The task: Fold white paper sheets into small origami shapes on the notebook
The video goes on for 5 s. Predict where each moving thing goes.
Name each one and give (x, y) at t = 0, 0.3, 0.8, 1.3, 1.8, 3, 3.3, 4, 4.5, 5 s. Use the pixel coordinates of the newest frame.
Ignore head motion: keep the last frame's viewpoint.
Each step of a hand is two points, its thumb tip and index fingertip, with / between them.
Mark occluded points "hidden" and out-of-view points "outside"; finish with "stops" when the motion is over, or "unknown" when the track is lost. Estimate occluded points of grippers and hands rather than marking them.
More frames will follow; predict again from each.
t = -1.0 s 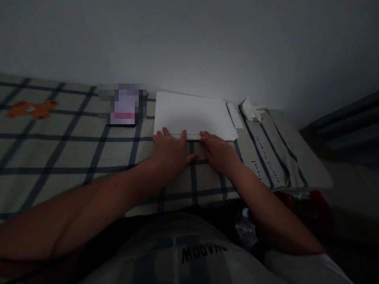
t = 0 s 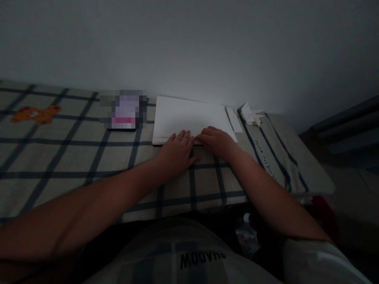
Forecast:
right hand: (201, 141)/(197, 141) (200, 141)/(195, 140) (207, 140)/(202, 140) (211, 141)/(204, 140) (212, 141)/(206, 140) (219, 140)/(213, 137) (224, 140)/(219, 138) (237, 140)/(230, 139) (227, 144)/(224, 141) (212, 142)/(208, 142)

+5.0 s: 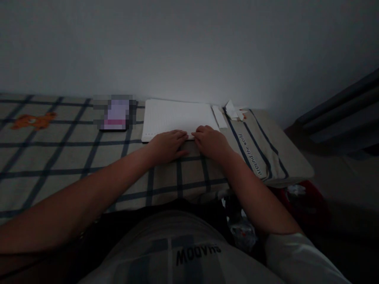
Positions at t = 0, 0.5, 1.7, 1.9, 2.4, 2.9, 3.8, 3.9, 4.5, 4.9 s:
left hand: (189, 152)/(188, 137) (192, 149)/(187, 137) (173, 145)/(171, 138) (174, 145)/(172, 138) (168, 144)/(168, 138) (161, 144)/(161, 140) (163, 144)/(162, 139) (162, 144)/(161, 139) (156, 144)/(155, 140) (153, 141)/(148, 142)
right hand: (197, 138)/(194, 138) (194, 138)/(192, 140) (192, 137)/(191, 139) (184, 141)/(180, 138) (181, 142)/(176, 139) (181, 142)/(177, 139) (176, 142)/(172, 140) stops

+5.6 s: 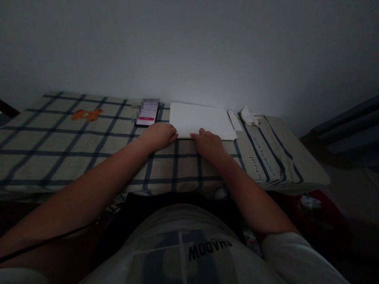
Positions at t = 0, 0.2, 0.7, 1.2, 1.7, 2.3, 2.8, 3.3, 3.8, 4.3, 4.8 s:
white lined loose-leaf paper sheet: (201, 122) (201, 122) (201, 122) (201, 121) (201, 121) (202, 122) (205, 126) (203, 128) stops
left hand: (177, 135)/(171, 137) (177, 134)/(170, 135) (178, 133)/(170, 134) (177, 129)/(174, 130) (177, 116)/(178, 121) (189, 108)/(187, 114) (191, 116)/(189, 120) (190, 116)/(188, 121) (193, 119)/(191, 123) (191, 120)/(190, 123) (190, 122)/(189, 124)
right hand: (197, 139)/(192, 137) (197, 139)/(193, 137) (198, 137)/(198, 140) (192, 139)/(185, 132) (197, 130)/(189, 125) (197, 108)/(196, 117) (196, 117)/(197, 121) (195, 117)/(196, 120) (196, 121)/(198, 122) (194, 123)/(196, 125) (193, 125)/(195, 127)

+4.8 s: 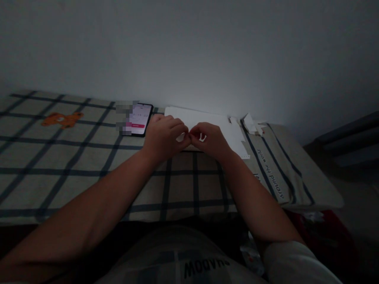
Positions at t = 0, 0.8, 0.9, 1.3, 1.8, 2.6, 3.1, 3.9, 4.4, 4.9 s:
left hand: (187, 133)/(185, 135) (177, 125)/(177, 127) (181, 125)/(181, 125) (187, 127)/(185, 129) (188, 130)/(187, 131) (191, 131)/(188, 135) (190, 130)/(188, 135) stops
right hand: (190, 137)/(192, 139) (192, 133)/(194, 135) (192, 131)/(195, 133) (195, 124)/(196, 129) (193, 127)/(189, 119) (191, 131)/(191, 130) (191, 131)/(192, 131) stops

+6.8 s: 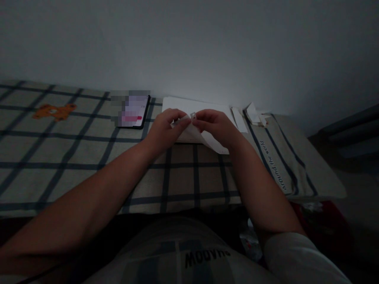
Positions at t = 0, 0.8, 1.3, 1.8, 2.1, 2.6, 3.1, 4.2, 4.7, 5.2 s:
left hand: (189, 120)/(186, 126) (189, 122)/(186, 125) (191, 126)/(186, 128) (189, 126)/(185, 127) (190, 127)/(185, 129) (190, 127)/(186, 129) (189, 126)/(185, 127) (188, 130)/(187, 128) stops
right hand: (191, 124)/(192, 122) (192, 124)/(193, 124) (191, 126)/(193, 126) (192, 127)/(194, 127) (192, 128)/(193, 126) (192, 128)/(194, 127) (193, 129)/(193, 129) stops

